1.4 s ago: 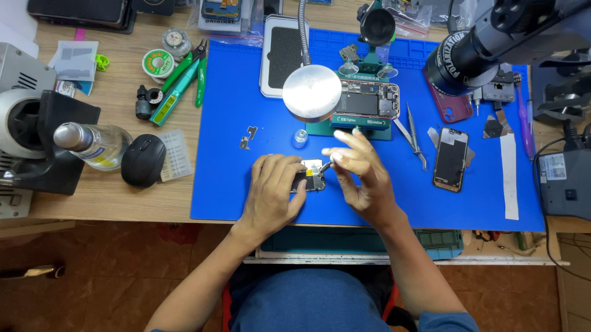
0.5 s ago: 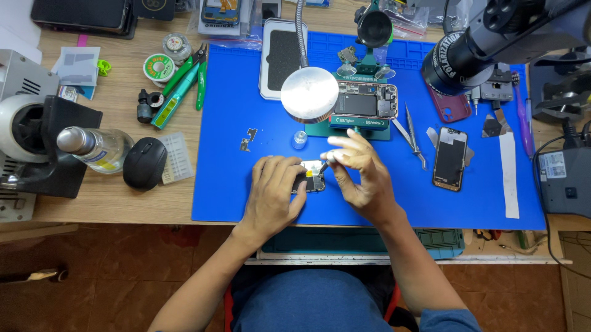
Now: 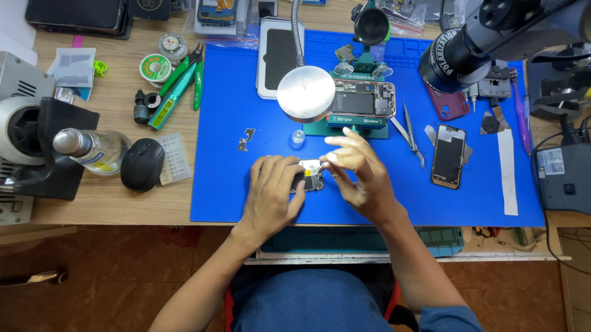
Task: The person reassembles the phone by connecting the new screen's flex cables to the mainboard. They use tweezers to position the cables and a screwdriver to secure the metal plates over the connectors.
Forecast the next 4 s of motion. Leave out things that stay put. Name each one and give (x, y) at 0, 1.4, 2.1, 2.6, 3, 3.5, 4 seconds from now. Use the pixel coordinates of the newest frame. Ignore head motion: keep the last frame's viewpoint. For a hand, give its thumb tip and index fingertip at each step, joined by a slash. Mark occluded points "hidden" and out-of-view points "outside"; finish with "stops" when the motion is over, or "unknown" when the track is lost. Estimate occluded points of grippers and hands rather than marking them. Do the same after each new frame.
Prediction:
black phone screen assembly with yellow tab: (302, 177) (315, 182) (333, 188) (327, 192) stops
silver precision screwdriver: (324, 166) (390, 187) (370, 189) (363, 193) stops
left hand: (303, 182)/(303, 171) (318, 200)/(312, 161) (329, 181)/(327, 163) (321, 167)/(324, 163) (319, 167)/(323, 164) stops
right hand: (322, 163)/(326, 159) (375, 176)/(367, 167) (349, 184)/(352, 160) (340, 190)/(341, 164) (337, 193)/(339, 167) (336, 191)/(338, 166) (337, 188)/(337, 166)

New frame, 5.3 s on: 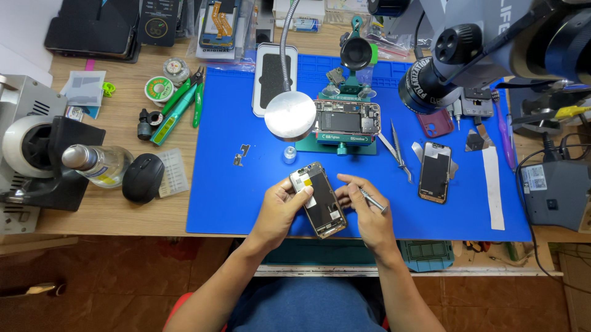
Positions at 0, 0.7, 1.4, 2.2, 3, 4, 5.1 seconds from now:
black phone screen assembly with yellow tab: (319, 200) (321, 196) (325, 190) (306, 197) (312, 195) (339, 179) (356, 182)
silver precision screwdriver: (370, 198) (367, 199) (350, 205) (413, 208) (386, 192) (411, 200) (411, 200)
small clear plastic bottle: (290, 154) (290, 154) (290, 154) (290, 154) (290, 154) (290, 154) (219, 100)
left hand: (314, 187)/(318, 177) (311, 186)/(314, 175) (314, 190)/(316, 174) (300, 183)/(311, 172) (312, 186)/(314, 185) (330, 181)/(328, 168) (227, 101)/(217, 85)
right hand: (348, 184)/(335, 175) (355, 186)/(344, 175) (326, 212)/(340, 180) (398, 193)/(390, 186) (381, 191)/(385, 188) (328, 210)/(353, 162) (341, 206)/(367, 168)

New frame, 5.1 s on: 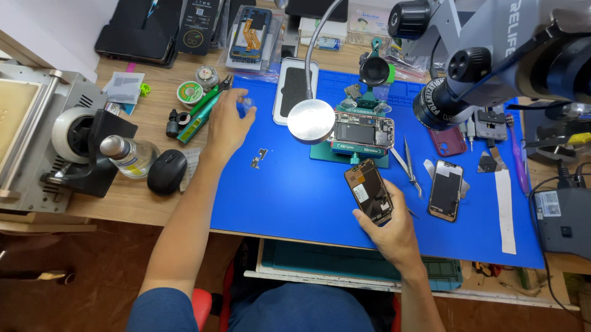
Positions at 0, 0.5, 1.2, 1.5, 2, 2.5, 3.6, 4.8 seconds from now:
black phone screen assembly with yellow tab: (368, 192) (417, 183) (408, 169) (398, 167) (393, 168) (388, 193) (368, 199) (368, 149)
green repair holder with opened phone clamped in it: (362, 133) (362, 133) (360, 132) (361, 132) (360, 133) (356, 154) (357, 164) (357, 164)
left hand: (252, 108)/(245, 93) (315, 155)/(316, 146) (327, 164)/(327, 140) (329, 161)/(327, 134) (335, 170)/(322, 139) (330, 194)/(315, 162) (359, 225)/(356, 202) (339, 148)/(336, 135)
right hand: (352, 213)/(380, 179) (400, 200)/(417, 178) (389, 190)/(407, 166) (379, 183)/(399, 162) (376, 186)/(396, 165) (373, 213)/(393, 185) (347, 220)/(388, 191) (409, 144)/(406, 142)

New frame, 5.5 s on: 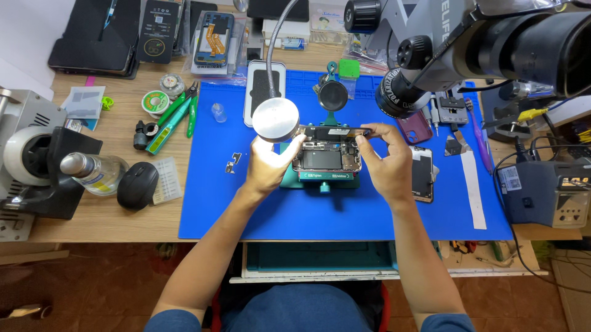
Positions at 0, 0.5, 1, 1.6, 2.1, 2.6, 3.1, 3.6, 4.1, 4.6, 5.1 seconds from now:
left hand: (305, 141)/(297, 126) (302, 140)/(294, 129) (303, 139)/(294, 126) (307, 139)/(299, 125) (311, 138)/(304, 123) (309, 135)/(310, 124) stops
right hand: (359, 136)/(362, 128) (359, 135)/(362, 127) (359, 135)/(364, 126) (360, 134)/(363, 126) (359, 133)/(363, 128) (348, 134)/(353, 120) (348, 134)/(353, 125) (361, 140)/(371, 123) (355, 150)/(348, 144) stops

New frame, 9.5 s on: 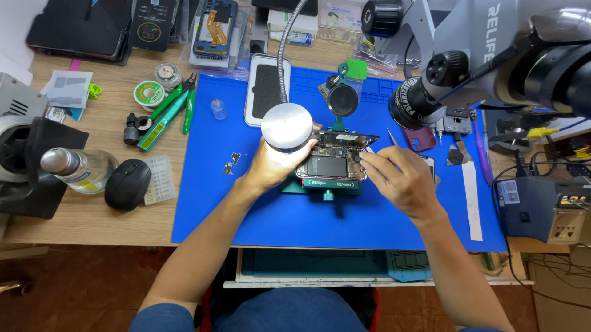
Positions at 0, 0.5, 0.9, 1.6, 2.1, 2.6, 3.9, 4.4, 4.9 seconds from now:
right hand: (365, 158)/(364, 156) (362, 152)/(355, 150) (361, 158)/(362, 157) (372, 158)/(355, 153) (363, 160)/(352, 153) (359, 158)/(350, 153) (362, 157)/(355, 154) (367, 156)/(356, 152) (363, 162)/(352, 155)

